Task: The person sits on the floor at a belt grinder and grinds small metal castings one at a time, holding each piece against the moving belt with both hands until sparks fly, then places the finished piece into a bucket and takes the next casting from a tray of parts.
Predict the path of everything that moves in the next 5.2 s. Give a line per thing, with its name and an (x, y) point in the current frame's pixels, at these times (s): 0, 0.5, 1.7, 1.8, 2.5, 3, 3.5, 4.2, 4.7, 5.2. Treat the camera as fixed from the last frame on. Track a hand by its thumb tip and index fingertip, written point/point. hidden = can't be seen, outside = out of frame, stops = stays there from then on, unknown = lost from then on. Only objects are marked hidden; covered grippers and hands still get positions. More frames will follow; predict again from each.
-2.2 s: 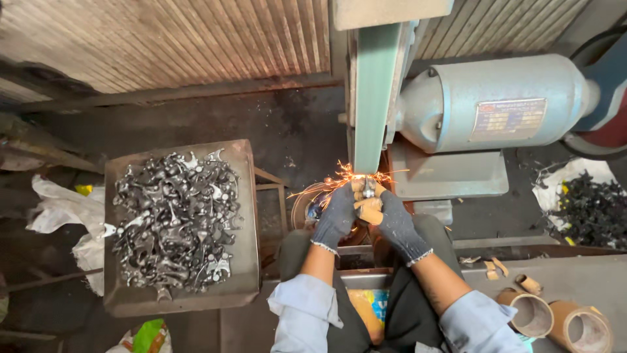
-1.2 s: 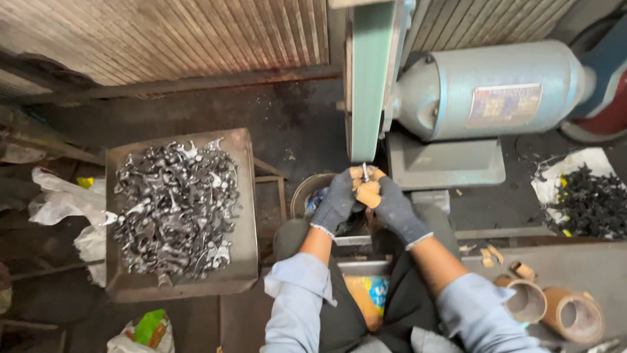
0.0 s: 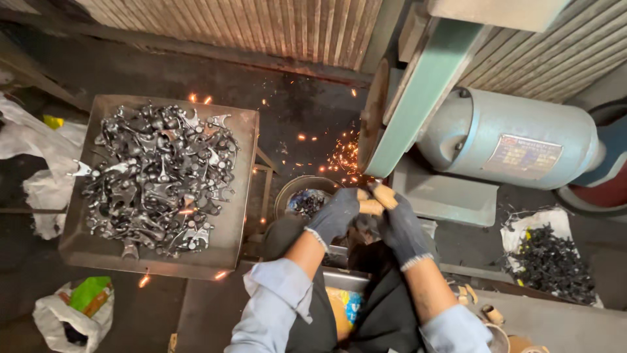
small forked metal casting: (370, 188) (391, 183) hidden hidden hidden hidden hidden hidden hidden hidden
small forked metal casting: hidden hidden (352, 221) (359, 227) (358, 185) (373, 180) (378, 200) (366, 183) (378, 185) (360, 180)
left hand: (374, 207)/(376, 207) (390, 200)/(384, 193) (356, 247)/(349, 213) (366, 250)/(355, 223) (358, 192)/(362, 188) (369, 185)/(371, 184) (370, 216)/(366, 204) (365, 197)/(360, 193) (365, 193)/(378, 203) (353, 188)/(352, 181)
right hand: (380, 190)/(371, 192) (403, 175)/(392, 172) (354, 215)/(342, 214) (362, 216)/(351, 222) (367, 185)/(358, 184) (378, 183)/(371, 183) (376, 204)/(389, 184) (373, 179)/(362, 184) (370, 185)/(371, 185) (369, 182)/(359, 186)

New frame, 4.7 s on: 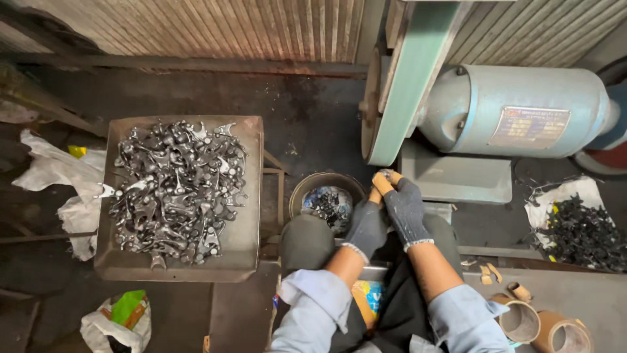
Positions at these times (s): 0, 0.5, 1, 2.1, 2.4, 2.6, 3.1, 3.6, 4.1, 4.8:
small forked metal casting: (386, 175) (368, 173) (379, 173) (385, 185) (375, 177) (384, 197) (386, 203) (376, 178) (376, 176) (392, 166)
left hand: (374, 185)/(388, 193) (362, 182)/(360, 175) (376, 178)/(371, 180) (390, 200)/(392, 188) (376, 186)/(383, 182) (379, 213)/(382, 188) (390, 224)/(391, 204) (377, 187)/(381, 180) (381, 199)/(383, 188) (400, 169)/(407, 180)
right hand: (377, 176)/(379, 176) (376, 173)/(367, 178) (385, 174)/(376, 179) (376, 202)/(375, 177) (367, 186)/(364, 183) (375, 212)/(385, 176) (387, 218)/(376, 200) (375, 177)/(359, 181) (374, 184)/(366, 183) (413, 159)/(406, 164)

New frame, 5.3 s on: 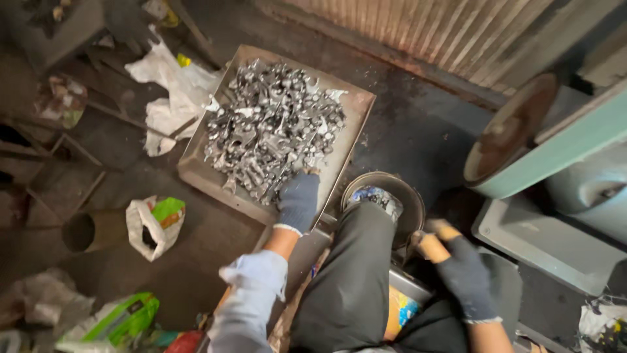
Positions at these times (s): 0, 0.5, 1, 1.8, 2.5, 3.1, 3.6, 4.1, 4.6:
small forked metal casting: (309, 172) (443, 239) (451, 193) (482, 203) (454, 194) (465, 199) (473, 201) (461, 198) (482, 207)
left hand: (312, 177)/(312, 176) (439, 246)/(440, 235) (455, 198)/(444, 200) (479, 209)/(484, 210) (447, 205)/(442, 198) (468, 209)/(463, 201) (462, 199)/(471, 202) (458, 200)/(457, 197) (479, 212)/(473, 209)
right hand: (426, 243)/(427, 231) (451, 250)/(449, 229) (461, 194)/(444, 188) (492, 209)/(483, 202) (463, 194)/(450, 196) (476, 203)/(461, 195) (467, 196)/(459, 199) (468, 203)/(455, 203) (488, 216)/(475, 212)

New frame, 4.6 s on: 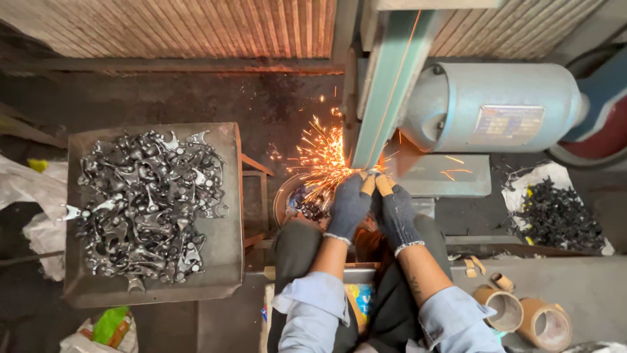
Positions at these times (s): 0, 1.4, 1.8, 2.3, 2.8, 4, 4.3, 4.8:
small forked metal casting: (373, 172) (362, 210) (359, 178) (366, 195) (356, 176) hidden hidden hidden
small forked metal casting: hidden hidden hidden hidden hidden (213, 198) (310, 213) (348, 175)
left hand: (373, 177)/(369, 176) (378, 236)/(366, 203) (368, 193)/(372, 188) (361, 211)/(366, 193) (362, 196)/(363, 193) (224, 215)/(222, 202) (311, 226)/(301, 211) (352, 182)/(343, 185)
right hand: (380, 177)/(371, 178) (372, 214)/(362, 201) (353, 200)/(352, 183) (361, 210)/(362, 179) (355, 176)/(349, 178) (323, 236)/(323, 216) (332, 217)/(319, 208) (357, 175)/(340, 181)

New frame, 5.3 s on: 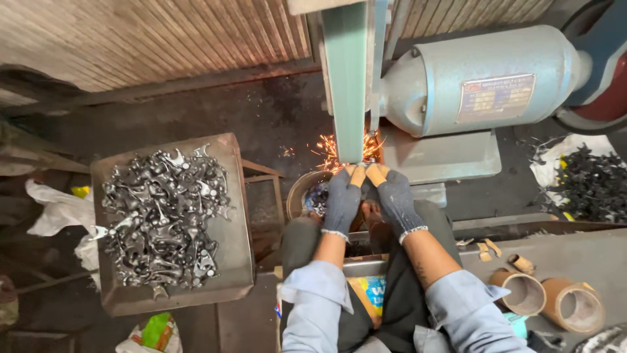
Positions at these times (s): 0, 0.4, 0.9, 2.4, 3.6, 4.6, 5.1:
small forked metal casting: (362, 166) (364, 162) (377, 189) (364, 169) (364, 166) (361, 181) (365, 188)
left hand: (360, 171)/(364, 168) (364, 169)/(368, 165) (374, 210)/(360, 189) (356, 181)/(366, 183) (363, 168)/(363, 166) (367, 198)/(371, 181) (370, 209)/(369, 187)
right hand: (371, 170)/(362, 173) (371, 161)/(364, 166) (376, 191)/(380, 169) (358, 175)/(361, 168) (369, 164)/(363, 171) (361, 201)/(355, 175) (359, 211)/(360, 171)

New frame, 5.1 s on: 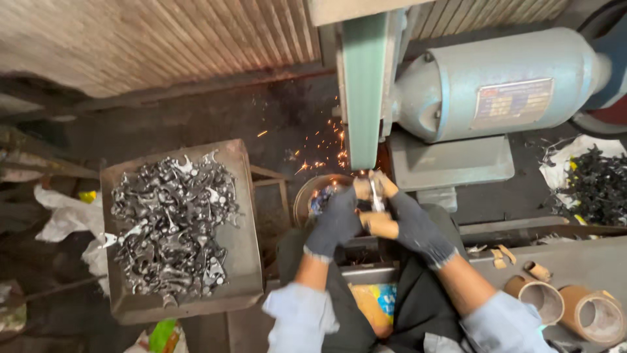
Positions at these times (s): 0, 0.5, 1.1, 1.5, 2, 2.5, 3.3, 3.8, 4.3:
small forked metal casting: (375, 195) (377, 224) (365, 178) (370, 195) (360, 173) (382, 163) hidden hidden hidden
small forked metal casting: hidden hidden hidden hidden hidden hidden (302, 220) (370, 236) (374, 249)
left hand: (381, 216)/(380, 193) (396, 248)/(376, 213) (365, 172)/(374, 174) (382, 223)/(384, 198) (363, 187)/(370, 187) (388, 175)/(390, 180) (293, 232)/(285, 216) (372, 253)/(352, 226) (371, 260)/(358, 237)
right hand: (370, 218)/(370, 178) (384, 234)/(371, 218) (360, 189)/(357, 179) (375, 198)/(361, 193) (363, 170)/(362, 182) (399, 151)/(391, 157) (336, 242)/(334, 215) (383, 230)/(375, 212) unknown

